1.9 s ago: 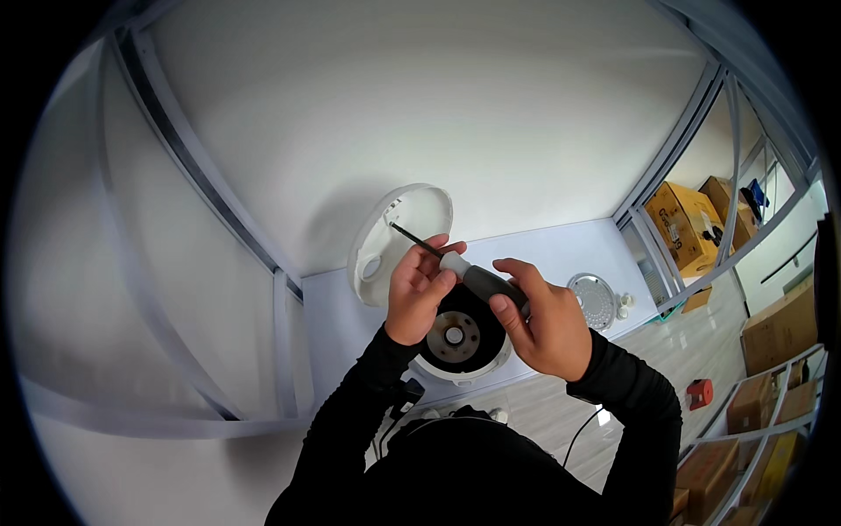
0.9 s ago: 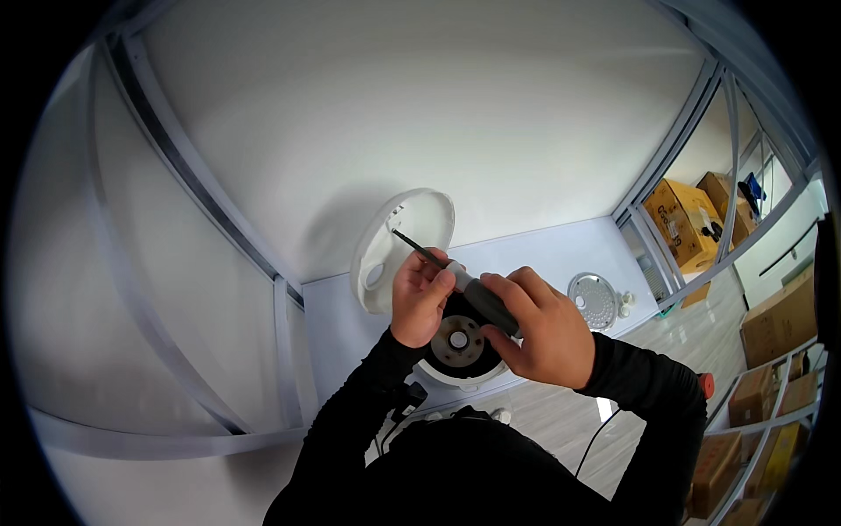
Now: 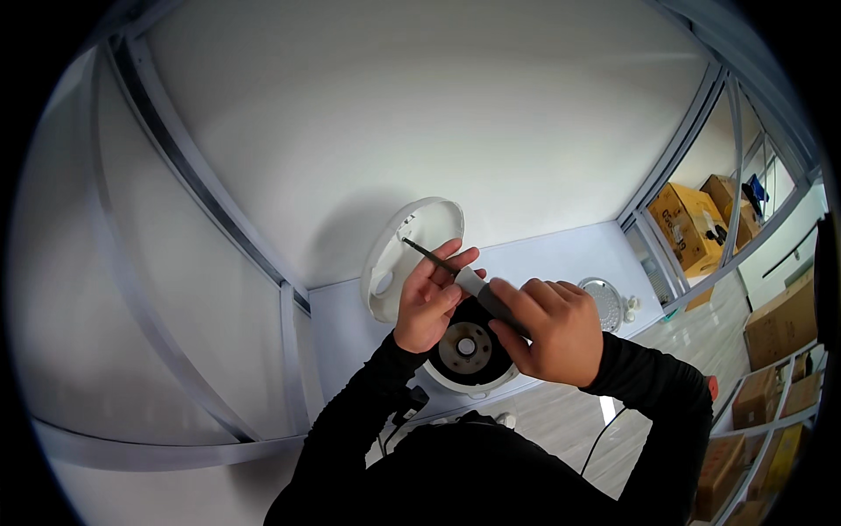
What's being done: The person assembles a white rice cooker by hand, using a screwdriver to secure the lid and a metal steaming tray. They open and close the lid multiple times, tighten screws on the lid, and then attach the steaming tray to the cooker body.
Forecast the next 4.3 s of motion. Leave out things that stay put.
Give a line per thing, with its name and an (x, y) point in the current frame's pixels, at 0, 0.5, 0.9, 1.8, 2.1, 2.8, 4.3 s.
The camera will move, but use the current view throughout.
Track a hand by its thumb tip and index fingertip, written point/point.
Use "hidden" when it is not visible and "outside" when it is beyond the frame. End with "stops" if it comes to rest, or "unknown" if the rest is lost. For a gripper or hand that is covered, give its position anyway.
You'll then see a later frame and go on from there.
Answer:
grey-handled screwdriver: (470, 281) (469, 276) (471, 275) (563, 288) (600, 279) (635, 302) (621, 294)
left hand: (454, 282)/(458, 244) (449, 272)/(452, 251) (458, 281)/(454, 247) (470, 304)/(459, 274) (545, 331)/(543, 307) (520, 331)/(515, 325) (564, 298)/(558, 290)
right hand: (500, 325)/(499, 283) (501, 316)/(503, 270) (500, 319)/(504, 275) (596, 305)/(594, 275) (624, 299)/(624, 280) (644, 311)/(649, 297) (631, 307)/(633, 290)

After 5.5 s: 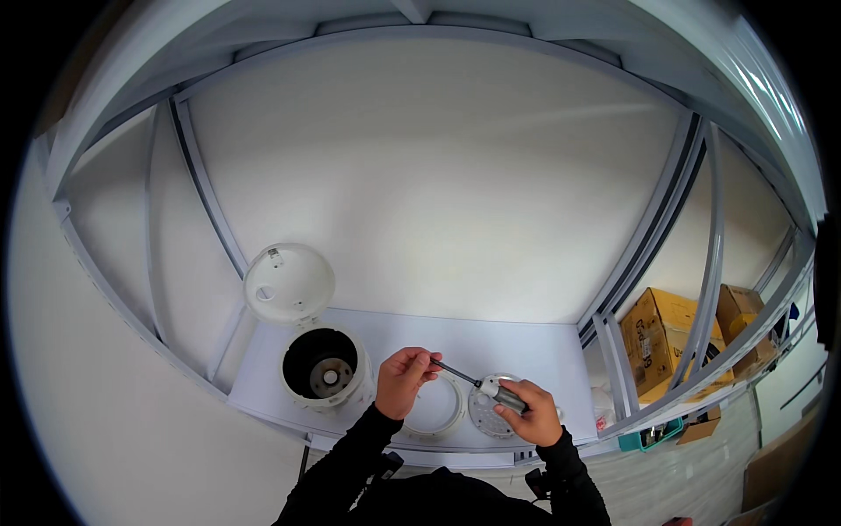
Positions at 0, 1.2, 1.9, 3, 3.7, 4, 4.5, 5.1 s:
grey-handled screwdriver: (484, 385) (341, 344) (323, 348) stops
small screw: (430, 358) (304, 305) stops
left hand: (422, 356)/(429, 354) (333, 342)/(342, 335) (324, 353)/(333, 344) stops
right hand: (498, 409)/(502, 383) (349, 373)/(351, 349) (319, 370)/(325, 349) (318, 361)/(326, 356) (329, 370)/(338, 360) (322, 371)/(333, 354) (316, 371)/(330, 355) (324, 365)/(336, 357)

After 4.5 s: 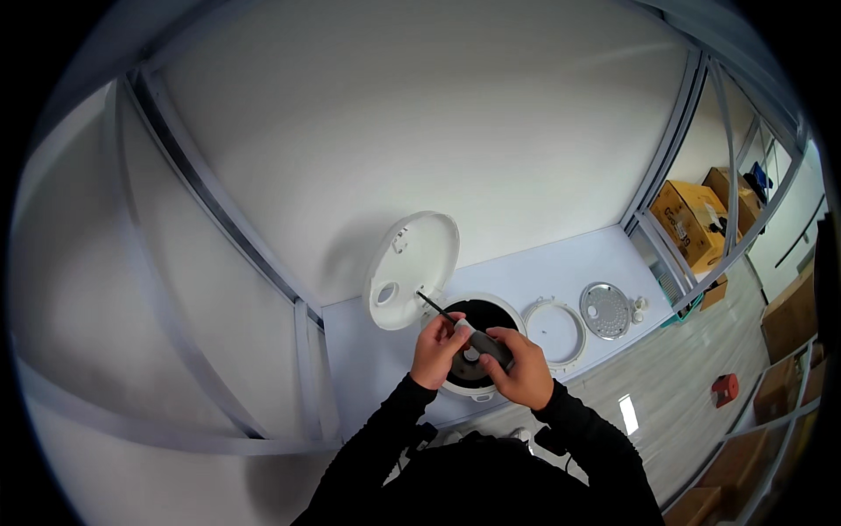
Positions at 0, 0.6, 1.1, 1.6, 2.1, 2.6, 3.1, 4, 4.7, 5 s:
grey-handled screwdriver: (464, 327) (464, 325) (466, 324) (470, 325) (543, 318) (617, 292) (627, 288) (615, 298) stops
left hand: (462, 329)/(462, 315) (462, 330)/(463, 311) (461, 330)/(463, 315) (460, 329)/(460, 310) (541, 353)/(531, 315) (539, 338)/(533, 331) (527, 334)/(523, 337) (567, 300)/(565, 294) stops
right hand: (486, 354)/(491, 329) (493, 343)/(490, 329) (487, 351)/(490, 332) (493, 357)/(495, 329) (564, 339)/(559, 311) (628, 311)/(626, 294) (637, 308)/(634, 290) (628, 312)/(623, 292) stops

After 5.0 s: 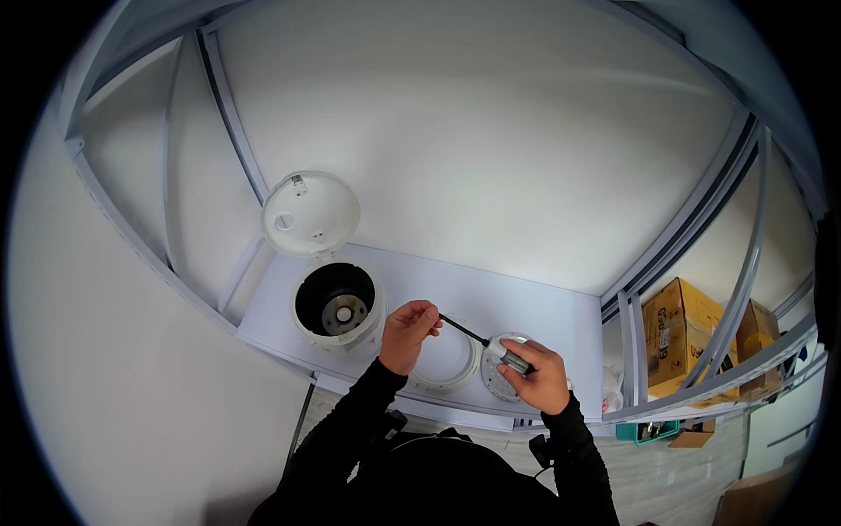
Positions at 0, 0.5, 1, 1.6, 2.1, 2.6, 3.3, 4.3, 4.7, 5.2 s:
grey-handled screwdriver: (491, 345) (470, 333) (384, 302) (342, 249) (335, 244) (331, 241) (327, 230) (329, 233) stops
small screw: (438, 314) (417, 301) (346, 271) (322, 204) (320, 200) (318, 198) (313, 195) (315, 197) stops
left hand: (431, 311)/(434, 309) (409, 296)/(414, 298) (329, 261)/(339, 265) (337, 256)/(353, 245) (335, 256)/(351, 246) (332, 253)/(349, 238) (330, 238)/(347, 223) stops
right hand: (501, 368)/(503, 342) (488, 360)/(485, 332) (408, 335)/(398, 305) (341, 282)/(344, 252) (326, 274)/(333, 247) (321, 268)/(332, 242) (321, 261)/(338, 237) (316, 261)/(339, 228) (313, 260)/(339, 235) (326, 259)/(347, 251)

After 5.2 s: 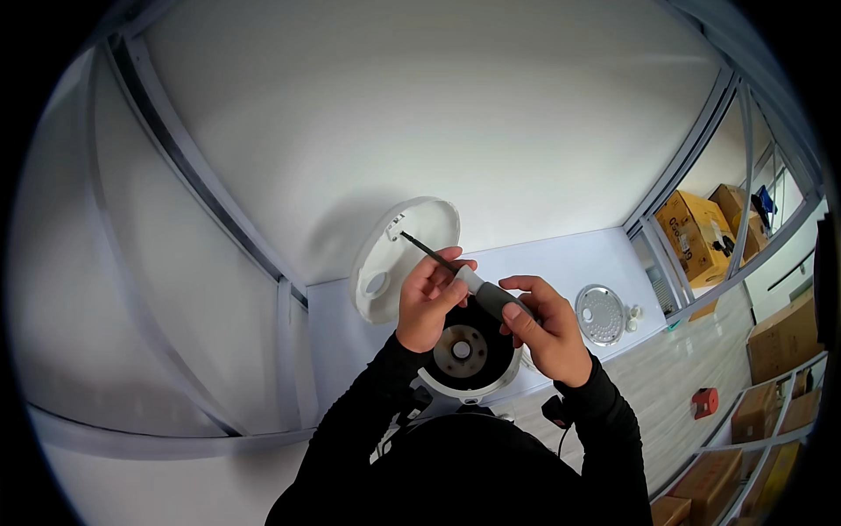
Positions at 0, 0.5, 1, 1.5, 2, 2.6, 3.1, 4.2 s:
grey-handled screwdriver: (468, 277) (471, 283) (574, 278) (532, 322) (578, 284) (523, 323) (517, 331) (545, 325)
white rice cooker lid: (405, 258) (405, 258) (405, 258) (407, 262) (467, 318) (462, 338) (462, 340) (422, 277)
left hand: (461, 283)/(457, 248) (442, 274)/(433, 244) (411, 334)/(406, 316) (365, 298)/(348, 265) (429, 363)/(428, 328) (450, 385)/(398, 355) (451, 392)/(396, 363) (379, 310)/(356, 289)
right hand: (504, 312)/(502, 289) (501, 324)/(507, 293) (557, 320)/(564, 295) (525, 340)/(540, 335) (564, 305)/(571, 296) (519, 349)/(514, 313) (517, 356)/(511, 318) (533, 347)/(532, 323)

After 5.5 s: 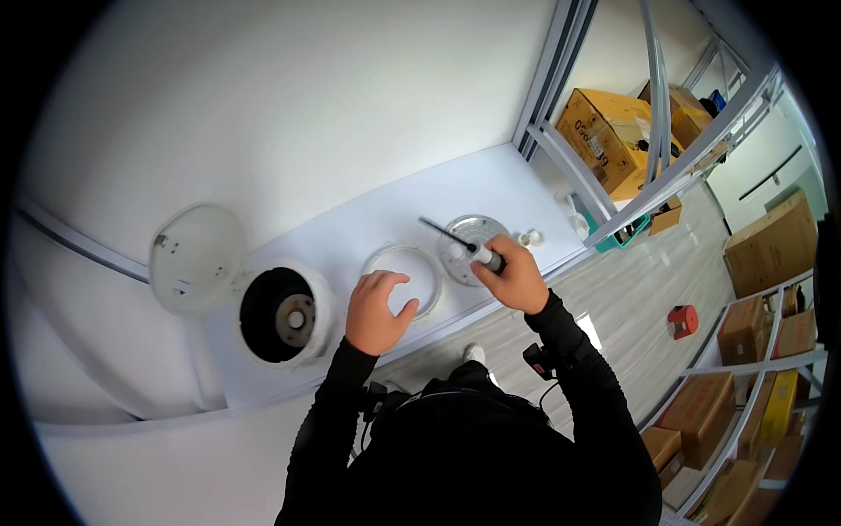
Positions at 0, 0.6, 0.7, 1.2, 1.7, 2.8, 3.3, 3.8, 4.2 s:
grey-handled screwdriver: (476, 250) (499, 223) (496, 221) (493, 218) (473, 219) (432, 251) stops
round perforated metal tray: (474, 250) (475, 252) (474, 253) (473, 251) (450, 259) (407, 286) stops
left hand: (411, 304)/(404, 283) (483, 298)/(445, 251) (483, 299)/(443, 252) (481, 293)/(445, 251) (454, 303)/(416, 255) (418, 320)/(377, 279) (414, 310)/(373, 276) (411, 307)/(373, 276) (408, 305)/(371, 277)
right hand: (471, 270)/(480, 256) (507, 243)/(510, 238) (505, 239)/(506, 235) (503, 238)/(502, 238) (484, 243)/(482, 242) (439, 275)/(440, 274) (436, 276)/(437, 274) (439, 278)/(436, 268) (439, 278)/(436, 265)

